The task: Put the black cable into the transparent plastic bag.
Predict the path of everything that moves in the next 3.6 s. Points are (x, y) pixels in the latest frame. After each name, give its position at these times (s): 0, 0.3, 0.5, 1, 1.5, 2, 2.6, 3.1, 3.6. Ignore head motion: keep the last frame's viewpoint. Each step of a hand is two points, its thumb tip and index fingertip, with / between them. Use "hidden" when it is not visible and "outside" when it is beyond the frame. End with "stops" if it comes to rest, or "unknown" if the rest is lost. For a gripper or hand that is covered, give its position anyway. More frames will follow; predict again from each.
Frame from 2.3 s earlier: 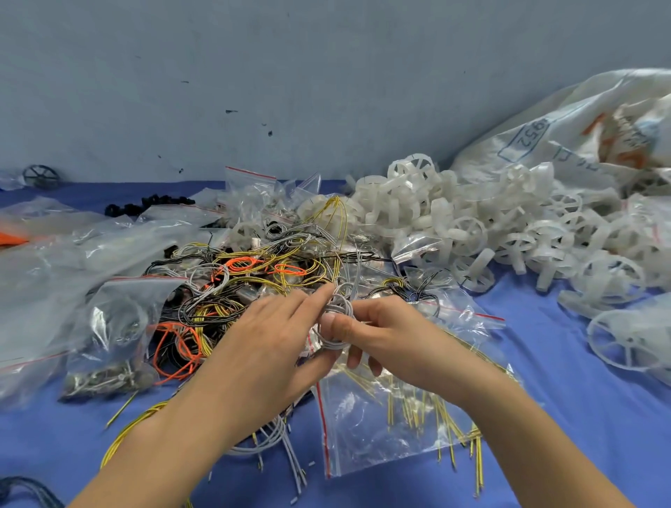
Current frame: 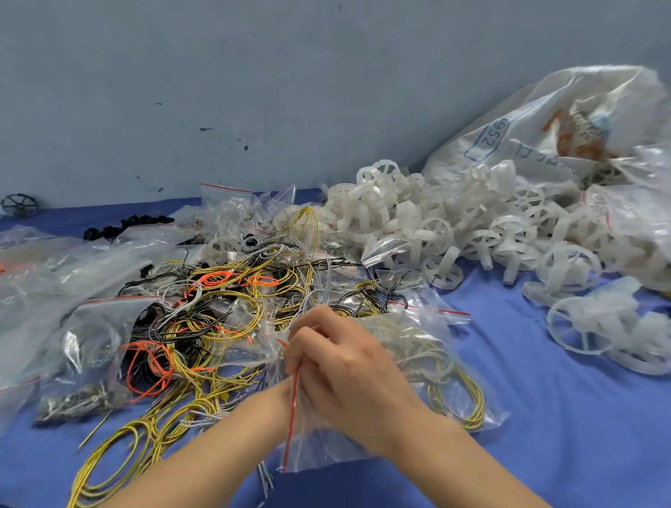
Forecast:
large clear zip bag with red seal: (393, 393) (386, 386) (376, 393) (368, 403) stops
coiled orange cable: (216, 279) (216, 279) (216, 279) (216, 279) (216, 279) (228, 273) (217, 268) (222, 269) (205, 237)
right hand: (305, 354)/(289, 359) (309, 340)/(295, 344) (291, 338)/(284, 345) (276, 373)/(266, 382) (282, 369)/(270, 379) (308, 325)/(279, 302) (315, 317)/(288, 297) (302, 337)/(276, 312) (299, 380)/(255, 369)

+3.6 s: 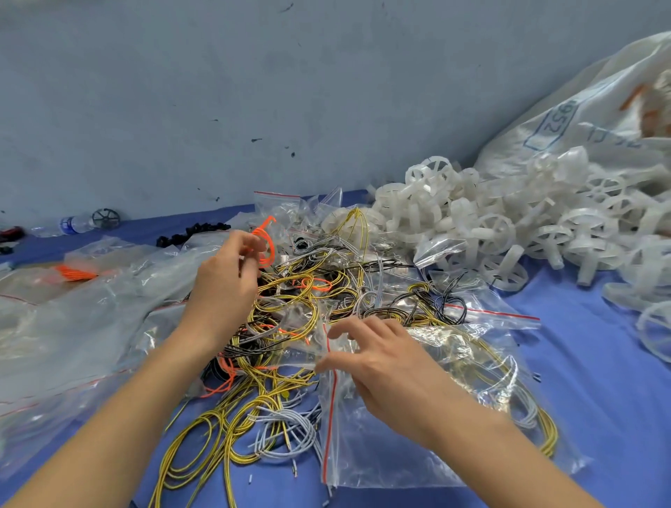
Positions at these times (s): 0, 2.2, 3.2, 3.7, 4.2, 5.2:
large clear zip bag with red seal: (446, 411) (405, 416) (394, 414) (394, 414) (440, 412) (436, 401)
coiled orange cable: (264, 242) (459, 415) stops
white plastic wheel with stem: (504, 270) (504, 270) (510, 270) (284, 302) (268, 360) hidden
left hand: (256, 250)/(266, 246) (341, 378)/(353, 377) (516, 252)/(503, 239) (257, 282)/(273, 297) (240, 343)/(253, 357) (332, 393)/(339, 406)
right hand: (357, 382)/(315, 369) (385, 333)/(376, 323) (534, 293)/(529, 304) (413, 292)/(401, 288) (311, 383)/(295, 392) (316, 354)/(306, 367)

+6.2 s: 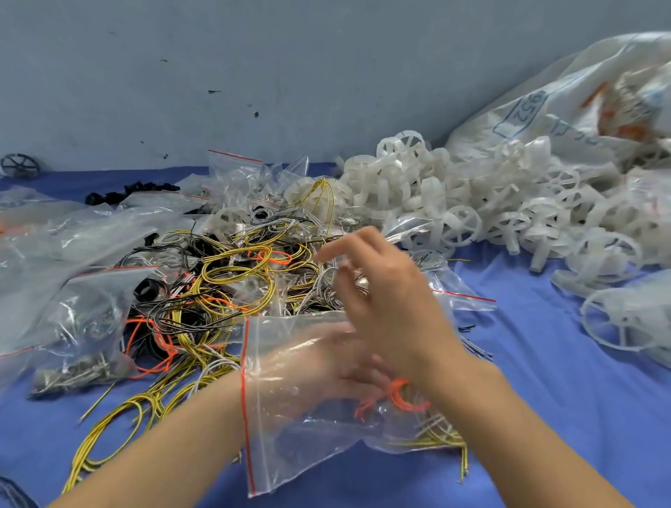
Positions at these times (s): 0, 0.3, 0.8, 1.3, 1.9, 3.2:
large clear zip bag with red seal: (351, 393) (354, 384) (349, 377) stops
white plastic wheel with stem: (459, 226) (459, 226) (463, 223) (314, 222) (258, 288) (171, 313)
left hand: (361, 360)/(377, 351) (286, 327)/(303, 328) (234, 280)/(252, 285) (222, 242)/(247, 247) (224, 295)/(251, 288) (140, 307)/(163, 310)
right hand: (339, 267)/(319, 259) (438, 254)/(425, 240) (462, 240)/(454, 229) (322, 221)/(311, 215) (266, 321)/(273, 286) (254, 335)/(226, 308)

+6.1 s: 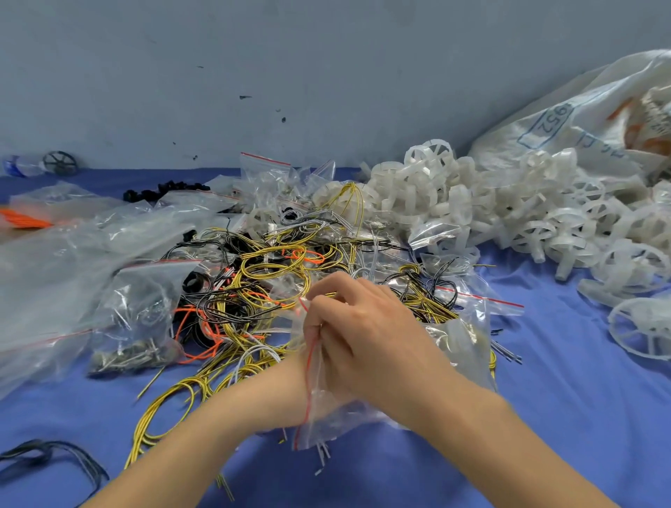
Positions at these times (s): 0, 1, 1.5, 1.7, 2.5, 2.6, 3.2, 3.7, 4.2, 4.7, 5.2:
large clear zip bag with red seal: (398, 372) (388, 372) (387, 366) (384, 366) (383, 367) (382, 367) (381, 369) (385, 364) (387, 369) stops
small zip bag of metal parts: (136, 319) (136, 319) (136, 319) (136, 319) (136, 319) (136, 319) (136, 319) (136, 319) (140, 315) (141, 313) (241, 248)
left hand: (328, 379)/(325, 381) (204, 288)/(205, 274) (191, 284)/(187, 272) (191, 285)/(186, 272) (186, 289)/(177, 277) (185, 288)/(178, 277) (191, 284)/(185, 279) (314, 324)/(311, 339) (192, 278)/(196, 275) (151, 272)/(148, 293) (217, 231)/(259, 231)
right hand: (323, 329)/(310, 339) (336, 311)/(325, 324) (343, 297)/(330, 312) (346, 297)/(332, 314) (346, 301)/(331, 319) (344, 301)/(330, 319) (344, 299)/(331, 317) (343, 284)/(328, 299) (333, 295)/(318, 312) (323, 294)/(296, 282) (276, 296)/(266, 282)

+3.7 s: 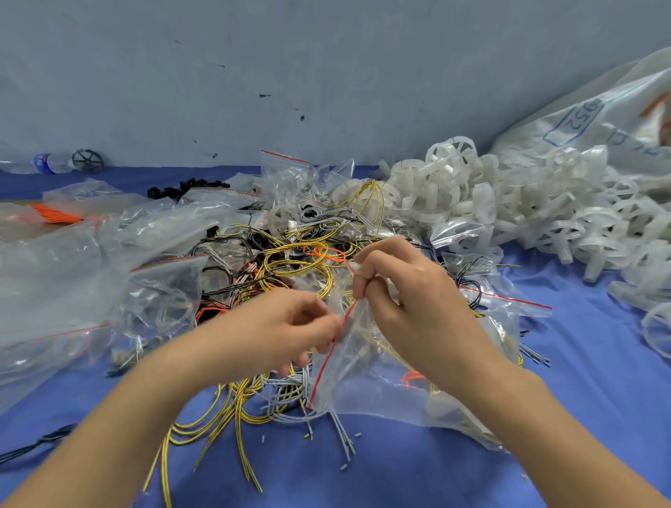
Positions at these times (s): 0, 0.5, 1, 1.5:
small zip bag of metal parts: (155, 309) (165, 307) (174, 305) (295, 245)
left hand: (341, 320)/(337, 335) (219, 273)/(222, 270) (179, 266)/(176, 287) (248, 226)/(289, 227)
right hand: (372, 281)/(356, 295) (361, 292)/(346, 308) (351, 290)/(324, 278) (306, 291)/(297, 277)

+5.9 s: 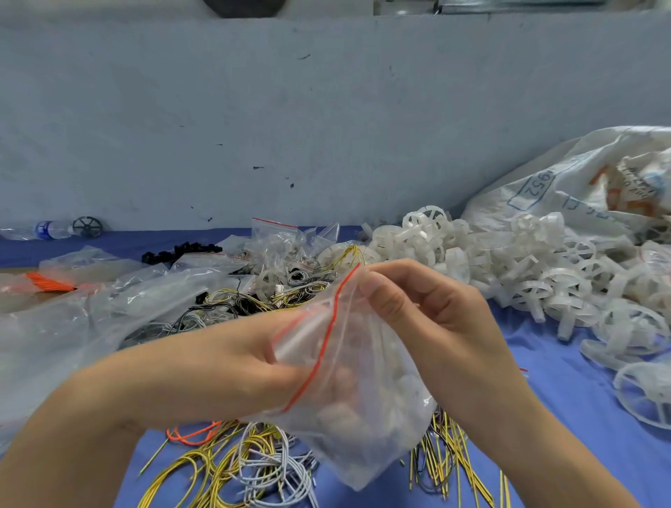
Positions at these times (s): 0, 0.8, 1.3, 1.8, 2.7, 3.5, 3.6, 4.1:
large clear zip bag with red seal: (356, 382) (316, 393) (342, 372) (357, 329) (362, 342) (367, 375) (369, 378) (368, 382)
coiled orange cable: hidden (320, 398) (336, 380) (337, 339) (352, 348) (360, 387) (362, 389) (361, 398)
small zip bag of metal parts: hidden (331, 414) (345, 410) (346, 370) (338, 374) (344, 402) (344, 406) (343, 414)
right hand: (371, 286)/(348, 294) (398, 255)/(378, 264) (350, 289)/(347, 299) (428, 251)/(401, 257) (431, 263)/(405, 276) (424, 266)/(408, 268) (417, 262)/(405, 254) (402, 278)/(401, 258)

